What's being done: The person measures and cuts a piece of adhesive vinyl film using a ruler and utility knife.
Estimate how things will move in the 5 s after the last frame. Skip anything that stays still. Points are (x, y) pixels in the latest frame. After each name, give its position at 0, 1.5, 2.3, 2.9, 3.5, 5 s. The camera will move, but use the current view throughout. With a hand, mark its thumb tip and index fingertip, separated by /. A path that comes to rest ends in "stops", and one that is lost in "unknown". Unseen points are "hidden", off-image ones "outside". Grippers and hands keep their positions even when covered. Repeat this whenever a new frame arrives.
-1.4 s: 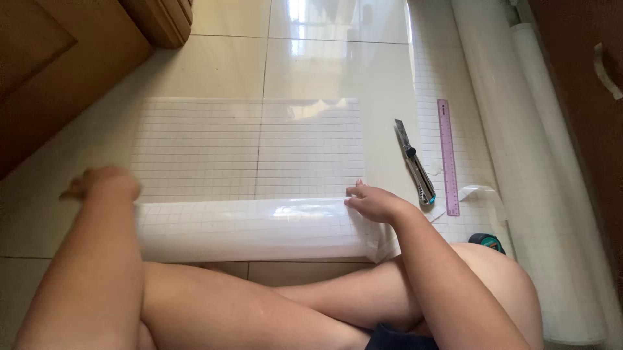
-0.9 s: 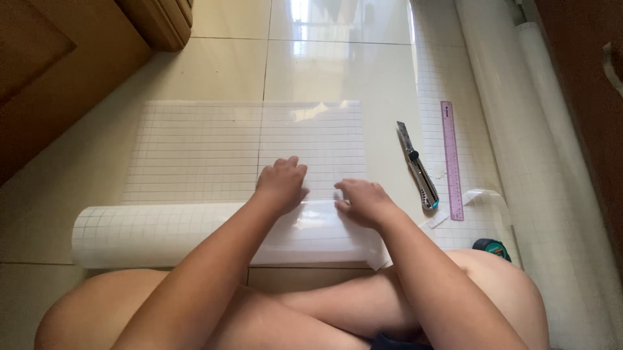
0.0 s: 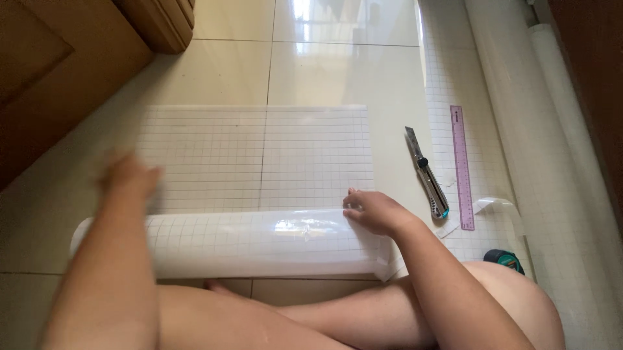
pink plastic ruler: (461, 166) (461, 166) (461, 166) (462, 168) (409, 106) (347, 149)
left hand: (162, 168)/(137, 166) (354, 179)/(348, 152) (313, 211)/(302, 201) (314, 211)/(303, 197) (312, 214)/(303, 195) (349, 199)/(352, 167)
right hand: (346, 211)/(349, 216) (453, 170)/(459, 162) (455, 195)/(476, 194) (455, 195)/(477, 193) (404, 162)/(405, 160) (390, 214)/(395, 206)

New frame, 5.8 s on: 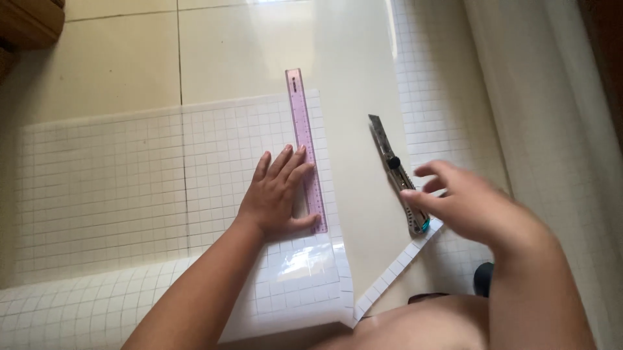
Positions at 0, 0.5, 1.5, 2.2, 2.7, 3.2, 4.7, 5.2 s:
right hand: (403, 194)/(414, 179) (340, 256)/(357, 236) (345, 230)/(345, 214) (343, 212)/(346, 203) stops

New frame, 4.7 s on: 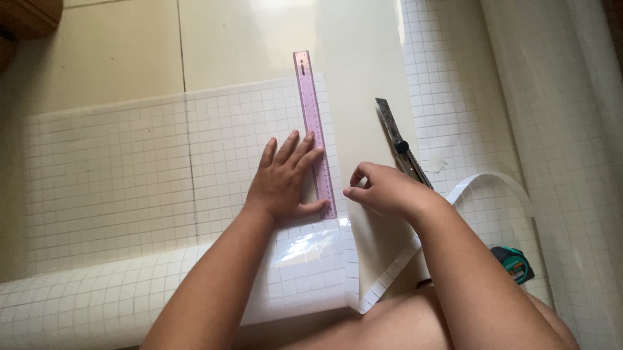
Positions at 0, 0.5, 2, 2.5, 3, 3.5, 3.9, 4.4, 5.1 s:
metal utility knife: (406, 159) (406, 159) (405, 158) (394, 156) (392, 236) (362, 229) (357, 233) (359, 222) (352, 221)
right hand: (349, 192)/(352, 187) (350, 194)/(353, 187) (407, 155)/(424, 145) (394, 165)/(404, 159) (391, 256)/(399, 232) (375, 240)/(374, 230) (372, 245)/(375, 244) (358, 234)/(373, 230) (363, 234)/(369, 228)

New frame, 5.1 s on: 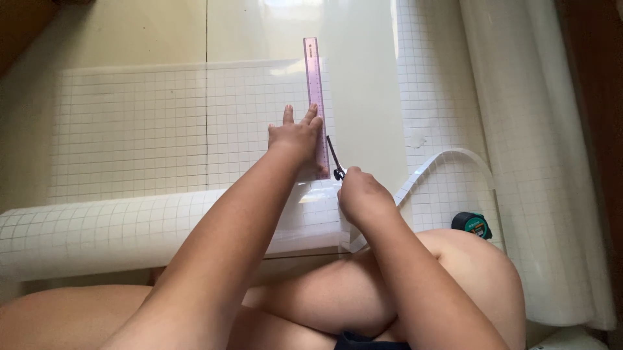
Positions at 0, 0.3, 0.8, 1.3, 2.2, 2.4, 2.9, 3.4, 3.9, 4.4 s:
metal utility knife: (343, 179) (347, 189) (357, 210) (351, 177) (353, 204) (357, 208) (358, 171) (348, 172) (347, 177) (351, 195)
right hand: (351, 190)/(356, 188) (352, 207)/(358, 209) (375, 241)/(374, 229) (353, 186)/(362, 187) (371, 237)/(373, 225) (382, 244)/(375, 228) (361, 178)/(366, 180) (354, 184)/(358, 185) (352, 194)/(355, 196) (367, 228)/(365, 217)

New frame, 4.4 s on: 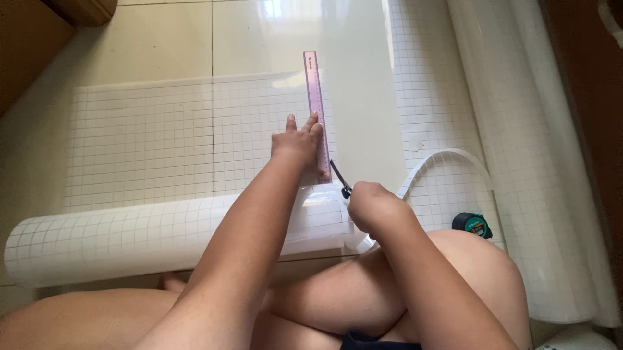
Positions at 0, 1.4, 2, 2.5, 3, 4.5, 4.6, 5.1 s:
metal utility knife: (351, 196) (348, 180) (357, 202) (359, 210) (347, 181) (369, 195) (365, 188) (349, 181)
right hand: (368, 227)/(366, 218) (352, 189)/(359, 193) (373, 227)/(375, 224) (381, 238)/(375, 221) (352, 194)/(360, 196) (371, 203)/(382, 220) (369, 197)/(381, 215) (352, 190)/(360, 202)

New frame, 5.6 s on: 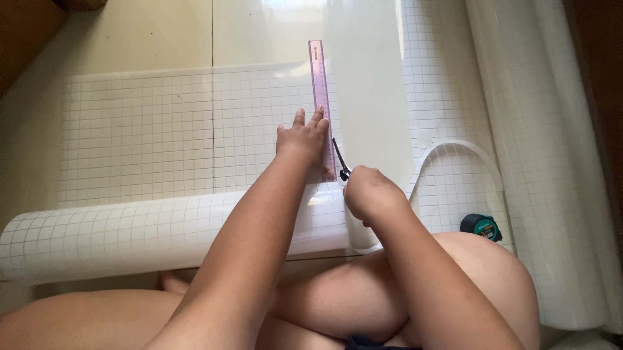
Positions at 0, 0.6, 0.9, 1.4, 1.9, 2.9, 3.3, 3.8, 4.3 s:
metal utility knife: (349, 179) (362, 180) (350, 177) (352, 184) (402, 163) (387, 174) (385, 171) (385, 171) (358, 160)
right hand: (359, 197)/(361, 200) (366, 187)/(373, 201) (355, 193)/(359, 200) (362, 201)/(364, 206) (402, 167)/(406, 175) (388, 177)/(388, 185) (384, 174)/(384, 183) (384, 171)/(384, 182) (357, 172)/(371, 166)

